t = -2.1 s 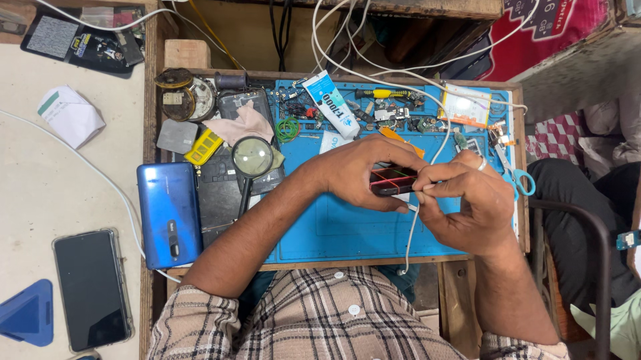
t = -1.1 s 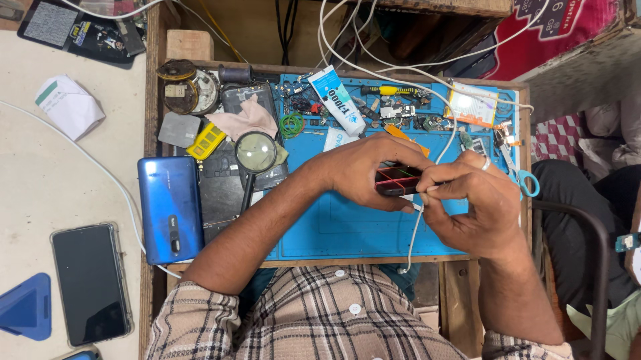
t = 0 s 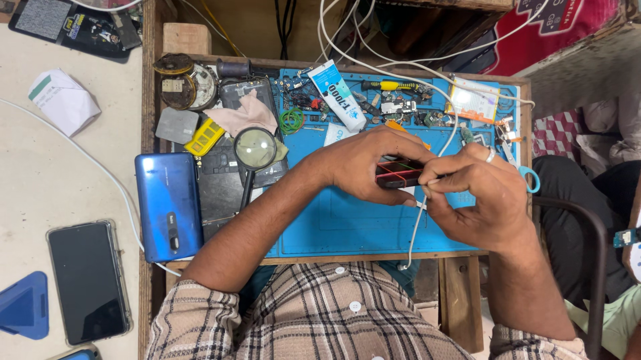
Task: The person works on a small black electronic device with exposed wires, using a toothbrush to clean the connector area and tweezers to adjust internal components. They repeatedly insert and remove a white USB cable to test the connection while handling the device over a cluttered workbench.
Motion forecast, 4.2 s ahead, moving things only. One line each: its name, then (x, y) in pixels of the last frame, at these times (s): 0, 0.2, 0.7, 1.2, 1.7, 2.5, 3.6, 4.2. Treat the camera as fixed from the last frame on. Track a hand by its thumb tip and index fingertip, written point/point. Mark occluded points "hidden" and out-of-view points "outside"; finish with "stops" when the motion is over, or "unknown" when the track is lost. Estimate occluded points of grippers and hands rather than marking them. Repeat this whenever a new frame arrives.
right hand: (427, 182)/(441, 185) (426, 182)/(443, 185) (433, 185)/(446, 186) (433, 191)/(439, 192) (456, 185)/(473, 186) (429, 182)/(448, 179) (428, 177)/(446, 185) (424, 177)/(447, 186)

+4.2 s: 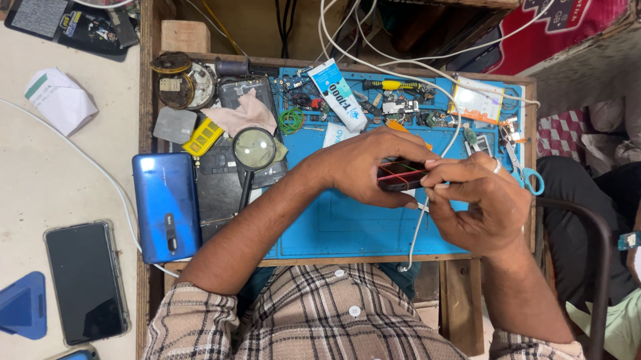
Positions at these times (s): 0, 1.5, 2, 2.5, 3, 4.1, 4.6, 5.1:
black phone with rubber bands: (402, 176) (407, 174) (403, 173) (402, 174) (407, 172) (352, 169) (329, 175) (386, 163)
left hand: (406, 204)/(441, 169) (407, 204)/(440, 168) (406, 204)/(443, 168) (406, 203)/(439, 172) (408, 204)/(443, 166) (366, 195)/(398, 150) (348, 195)/(375, 151) (405, 189)/(437, 145)
right hand: (425, 179)/(448, 188) (448, 178)/(465, 177) (436, 178)/(451, 175) (439, 181)/(448, 175) (475, 153)/(484, 152) (413, 184)/(417, 169) (413, 186)/(417, 174) (542, 167)/(550, 156)

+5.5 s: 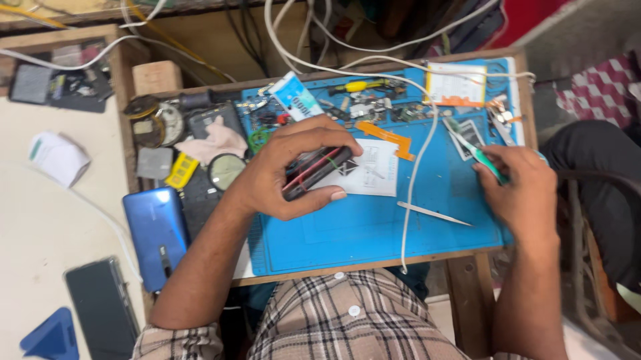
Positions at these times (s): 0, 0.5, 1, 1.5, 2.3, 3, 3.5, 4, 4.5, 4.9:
black phone with rubber bands: (317, 171) (326, 180) (318, 180) (320, 174) (313, 179) (310, 183) (310, 182) (313, 183) (309, 187) (306, 187)
green and white toothbrush: (481, 157) (408, 192) (367, 195) (368, 191) (364, 191) (364, 196) (362, 194) (382, 168) (372, 196) (361, 200)
left hand: (338, 198)/(357, 151) (342, 202)/(356, 151) (338, 198)/(343, 144) (338, 194)/(341, 142) (334, 199)/(336, 143) (332, 205)/(336, 146) (331, 201)/(335, 145) (333, 208)/(332, 148) (327, 210)/(331, 153) (327, 209)/(334, 152)
right hand: (479, 169)/(488, 152) (411, 213)/(414, 181) (362, 213)/(358, 184) (359, 210)/(352, 183) (356, 205)/(351, 185) (351, 212)/(349, 188) (352, 211)/(344, 186) (375, 190)/(373, 167) (367, 218)/(368, 180) (361, 221)/(357, 182)

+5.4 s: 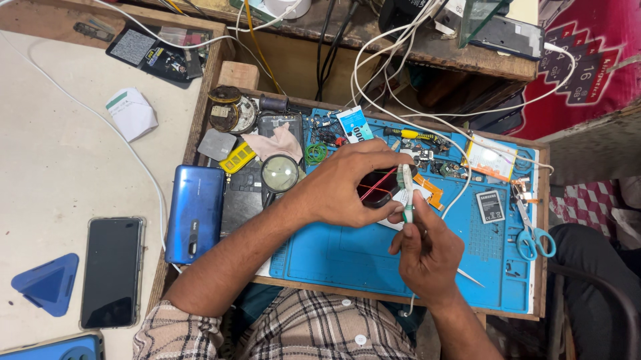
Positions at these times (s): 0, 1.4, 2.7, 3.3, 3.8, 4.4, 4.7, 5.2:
black phone with rubber bands: (381, 187) (386, 181) (380, 186) (372, 207) (369, 209) (326, 155) (345, 151) (346, 146)
green and white toothbrush: (408, 213) (422, 208) (416, 215) (438, 209) (438, 208) (460, 208) (482, 198) (482, 198)
white USB cable: (470, 170) (470, 170) (470, 170) (470, 170) (470, 170) (470, 170) (470, 170) (489, 180)
left hand: (394, 212)/(409, 159) (398, 203)/(409, 155) (398, 206)/(412, 160) (378, 234)/(406, 193) (375, 233)/(403, 195) (310, 145)/(329, 126) (320, 133)/(339, 119) (347, 137)/(365, 121)
right hand: (405, 225)/(415, 195) (411, 216)/(415, 193) (408, 220)/(412, 200) (402, 209)/(406, 183) (398, 210)/(401, 186) (457, 223)/(469, 214) (423, 302)/(439, 306) (438, 301)/(433, 293)

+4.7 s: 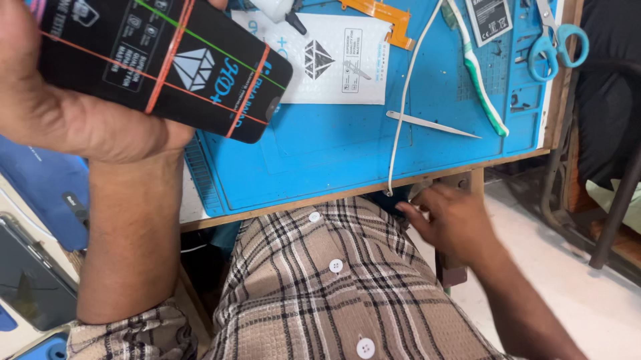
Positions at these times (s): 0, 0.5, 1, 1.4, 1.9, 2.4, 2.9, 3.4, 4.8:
black phone with rubber bands: (165, 58) (159, 45) (252, 186) (267, 198) (295, 191) (300, 200) (278, 179) (272, 118) (98, 5)
white USB cable: (436, 12) (495, 54) hidden hidden hidden hidden outside hidden outside
left hand: (48, 36)/outside (136, 25)/outside (256, 164)/(354, 158) (234, 100)/(352, 177) (281, 89)/(368, 170) (308, 94)/(372, 174) (284, 45)/(370, 115) outside outside
right hand: (401, 205)/(419, 205) (417, 207)/(411, 197) (441, 101)/(427, 79) (363, 122)/(340, 111) (365, 117)/(349, 109) (374, 124)/(359, 113) (373, 109)/(351, 123) (402, 71)/(364, 85) (285, 115)/(284, 115)

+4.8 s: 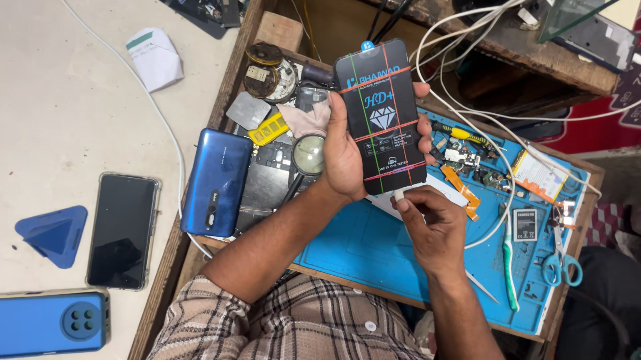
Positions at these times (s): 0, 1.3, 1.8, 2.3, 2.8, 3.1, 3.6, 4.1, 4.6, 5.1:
black phone with rubber bands: (381, 118) (406, 135) (408, 137) (366, 102) (376, 145) (411, 177) (408, 174) (405, 172) (401, 178) (400, 178)
white USB cable: (509, 165) (514, 170) (520, 177) (537, 178) (521, 172) (533, 184) (512, 195) (516, 191) (517, 186) (517, 183)
blue-handled scissors: (560, 256) (560, 256) (560, 256) (560, 256) (560, 256) (560, 256) (560, 256) (560, 256) (558, 244) (575, 243)
left hand: (325, 87)/(421, 90) (362, 99)/(442, 119) (365, 101)/(444, 121) (316, 73)/(401, 74) (340, 104)/(407, 123) (413, 152)/(432, 166) (420, 161)/(422, 159) (418, 162)/(421, 159) (414, 165)/(419, 167) (412, 166)/(418, 167)
right hand: (400, 199)/(397, 198) (388, 203)/(434, 191) (392, 208)/(438, 190) (445, 221)/(473, 198) (444, 221)/(454, 205) (454, 214)/(462, 212) (578, 297)/(584, 296) (582, 283)/(580, 277) (553, 258)/(591, 254) (577, 252)/(602, 258)

